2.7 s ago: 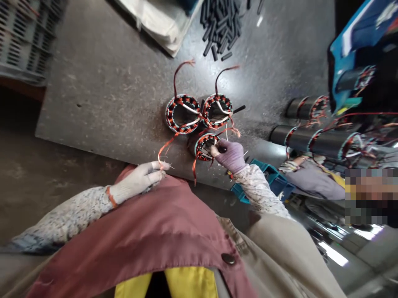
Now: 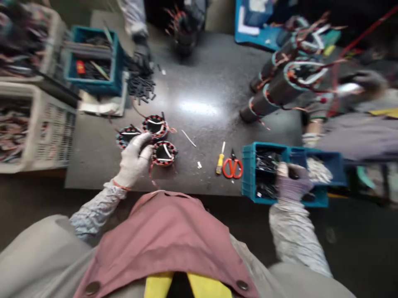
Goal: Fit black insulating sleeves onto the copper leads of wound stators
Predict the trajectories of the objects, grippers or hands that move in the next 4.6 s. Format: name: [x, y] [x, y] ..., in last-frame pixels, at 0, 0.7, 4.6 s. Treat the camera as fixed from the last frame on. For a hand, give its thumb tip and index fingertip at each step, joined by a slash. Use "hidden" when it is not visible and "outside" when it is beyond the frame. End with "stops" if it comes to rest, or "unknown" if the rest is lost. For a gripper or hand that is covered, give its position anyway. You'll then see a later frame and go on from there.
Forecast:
wound stator with copper leads: [128, 137] [131, 147] outside
wound stator with copper leads: [164, 154] [165, 155] outside
wound stator with copper leads: [155, 127] [157, 128] outside
left hand: [152, 148]/[152, 136] [133, 165]/[134, 148] outside
right hand: [276, 162]/[278, 167] [163, 146]/[157, 134] outside

